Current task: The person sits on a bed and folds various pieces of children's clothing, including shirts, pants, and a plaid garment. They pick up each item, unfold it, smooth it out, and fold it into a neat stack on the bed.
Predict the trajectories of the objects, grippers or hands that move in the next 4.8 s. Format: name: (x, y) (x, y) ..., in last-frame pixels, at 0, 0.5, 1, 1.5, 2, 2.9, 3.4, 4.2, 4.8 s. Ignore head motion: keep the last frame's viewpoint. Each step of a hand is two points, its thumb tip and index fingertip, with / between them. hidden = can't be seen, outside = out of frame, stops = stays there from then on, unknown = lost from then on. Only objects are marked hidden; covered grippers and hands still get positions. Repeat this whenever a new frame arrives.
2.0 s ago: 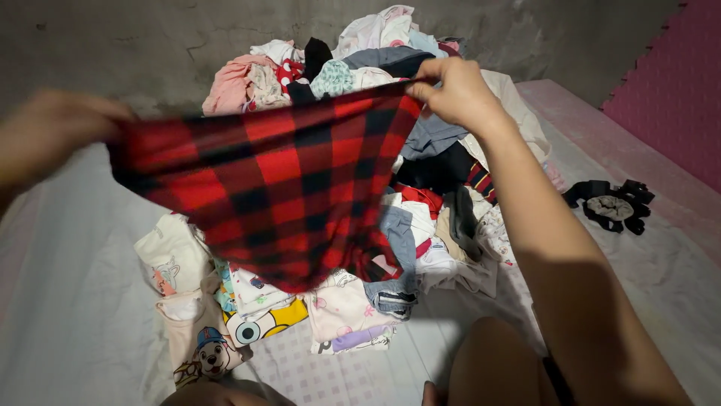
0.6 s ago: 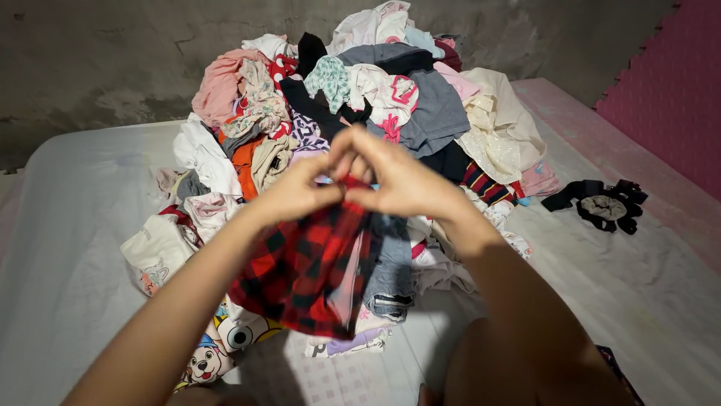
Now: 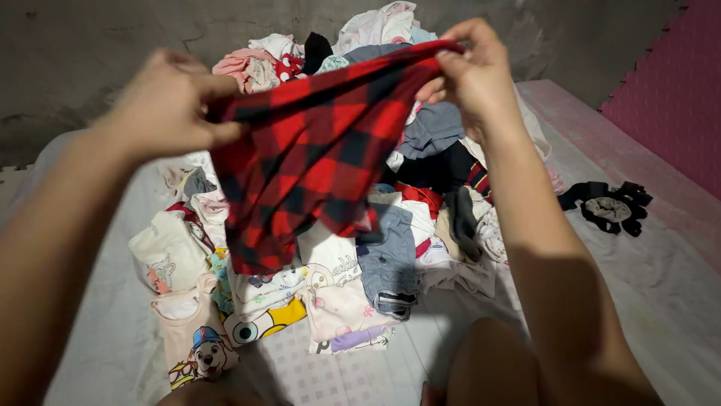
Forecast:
red and black plaid shirt: (310, 152) (314, 153) (294, 120) (305, 244) (313, 227) (317, 257) (319, 254) stops
left hand: (233, 135)/(228, 108) (137, 120)/(131, 97) (94, 81)/(72, 55) (183, 327)/(205, 306) (236, 256)/(237, 263) (223, 257)/(214, 264) (236, 257)/(228, 251) (224, 253)/(215, 244) (210, 238)/(241, 264)
right hand: (441, 52)/(444, 38) (458, 44)/(457, 42) (444, 46)/(443, 41) (423, 250)/(416, 250) (393, 240)/(398, 240) (386, 218)/(388, 212) (267, 254)/(256, 233) (268, 246)/(275, 230) (275, 270)/(267, 264)

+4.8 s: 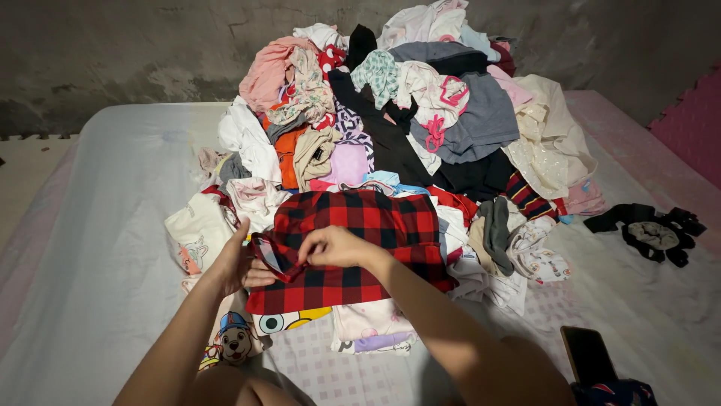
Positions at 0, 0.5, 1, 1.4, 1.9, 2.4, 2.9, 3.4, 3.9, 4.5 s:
red and black plaid shirt: (351, 248) (355, 246) (356, 243) (347, 249) (349, 253) (351, 269) (343, 269) (356, 266) stops
left hand: (247, 225)/(274, 254) (248, 242)/(261, 253) (261, 277)/(275, 252) (269, 199)/(265, 207) (291, 196)/(291, 196) (266, 276)/(279, 258) (263, 294)/(270, 280) (281, 273)/(273, 280) (272, 278)/(269, 267) (263, 299)/(270, 287)
right hand: (310, 265)/(302, 259) (315, 270)/(306, 274) (331, 279)/(324, 278) (405, 198)/(401, 189) (413, 209)/(412, 198) (440, 249)/(436, 241) (356, 265)/(357, 257) (295, 282)/(307, 273) (297, 295)/(283, 289) (297, 291)/(292, 286)

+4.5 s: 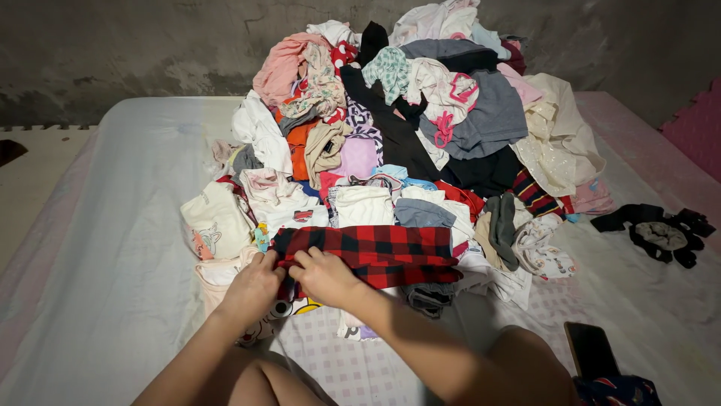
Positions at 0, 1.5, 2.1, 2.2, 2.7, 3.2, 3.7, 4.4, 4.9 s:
red and black plaid shirt: (363, 257) (359, 260) (351, 262) (350, 263) (344, 265) (346, 267) (333, 266) (318, 258) (302, 262)
left hand: (272, 287)/(279, 276) (306, 242)/(300, 217) (418, 280)/(403, 248) (392, 256)/(391, 240) (375, 246)/(408, 241) (435, 280)/(432, 261) (344, 234)/(381, 228) (289, 248)/(292, 233) (252, 256)/(256, 247)
right hand: (305, 281)/(300, 275) (359, 250)/(359, 221) (431, 253)/(437, 257) (426, 245)/(428, 246) (443, 230)/(437, 244) (439, 259)/(444, 273) (406, 253)/(409, 235) (405, 246)/(400, 241) (346, 253)/(349, 257)

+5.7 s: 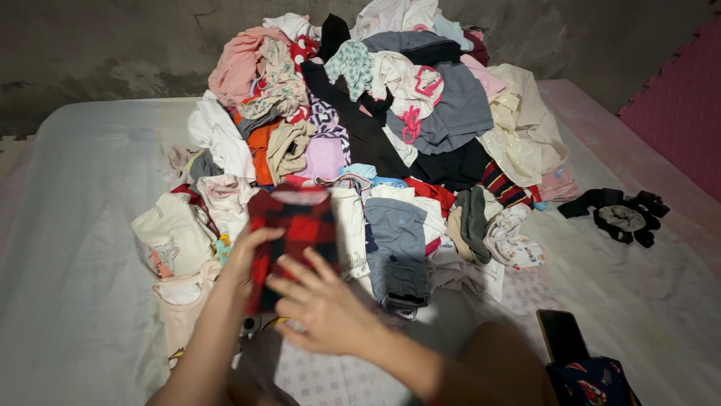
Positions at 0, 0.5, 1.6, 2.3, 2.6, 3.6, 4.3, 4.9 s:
red and black plaid shirt: (293, 239) (331, 220) (331, 222) (340, 145) (340, 176) (330, 163) (337, 109) (323, 171)
folded white printed shirt: (350, 229) hidden hidden (325, 180) (333, 200) (318, 192) (320, 156) hidden
navy star-print garment: hidden hidden hidden (336, 231) (333, 237) (320, 203) (316, 174) (313, 226)
left hand: (277, 233)/(280, 213) (320, 213)/(304, 202) (316, 259)/(307, 276) (323, 270)/(325, 271) (333, 258)/(322, 257) (313, 200)/(333, 203) (291, 222)/(330, 223) (294, 178)/(299, 174)
right hand: (282, 328)/(289, 314) (337, 255)/(331, 230) (348, 282)/(320, 248) (365, 191)/(358, 165) (358, 208)/(354, 188) (341, 216)/(333, 169) (361, 177)/(340, 143) (341, 223)/(314, 200)

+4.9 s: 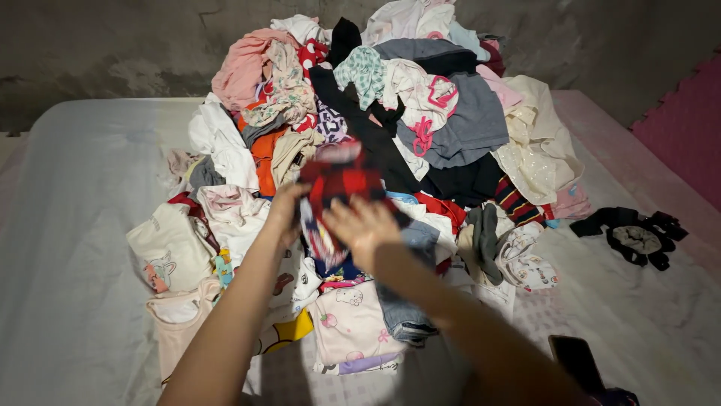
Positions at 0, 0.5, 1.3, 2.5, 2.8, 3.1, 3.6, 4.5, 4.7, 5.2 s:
red and black plaid shirt: (341, 189) (345, 203) (363, 191) (404, 280) (424, 322) stops
white floral top with pink trim: (420, 97) (420, 97) (420, 97) (354, 227) (385, 292) (389, 301) (399, 338) (393, 330) (391, 321) (394, 286)
teal patterned cloth: (362, 72) (362, 72) (362, 72) (373, 138) (387, 197) stops
left hand: (308, 189)/(312, 184) (363, 228)/(363, 211) (358, 219)/(351, 197) (368, 238)/(362, 222) (359, 286)/(352, 272) (373, 248)/(355, 221) (396, 287)/(391, 276) (397, 249)/(396, 250) (379, 238)/(383, 238) (370, 238)/(333, 195)
right hand: (355, 240)/(328, 216) (342, 247)/(345, 214) (408, 156)/(412, 143) (413, 212)/(392, 205) (414, 207)/(404, 182) (399, 245)/(393, 214) (393, 272)/(395, 265) (405, 265)/(399, 268) (415, 246)/(411, 248) (433, 190)/(423, 191)

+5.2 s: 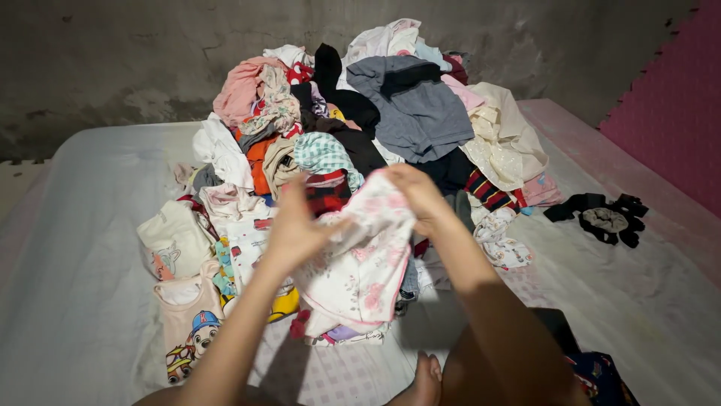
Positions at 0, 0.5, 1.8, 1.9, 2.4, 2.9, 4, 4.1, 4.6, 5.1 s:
white floral top with pink trim: (360, 254) (354, 242) (352, 239) (367, 222) (336, 219) (315, 224) (320, 228) (319, 222) (313, 193) (343, 107)
left hand: (337, 212)/(304, 178) (338, 163)/(347, 163) (314, 200)/(300, 197) (325, 206)/(309, 205) (333, 225)/(325, 220) (254, 143)/(284, 145) (256, 110)/(310, 132) (231, 108)/(275, 127) (227, 105)/(232, 104) (202, 1)/(222, 13)
right hand: (390, 172)/(383, 174) (373, 200)/(371, 187) (378, 175)/(351, 175) (378, 169)/(351, 169) (363, 186)/(335, 182) (367, 184)/(379, 175) (325, 223)/(309, 207) (341, 207)/(330, 201) (376, 138)/(387, 125) (408, 44)/(424, 13)

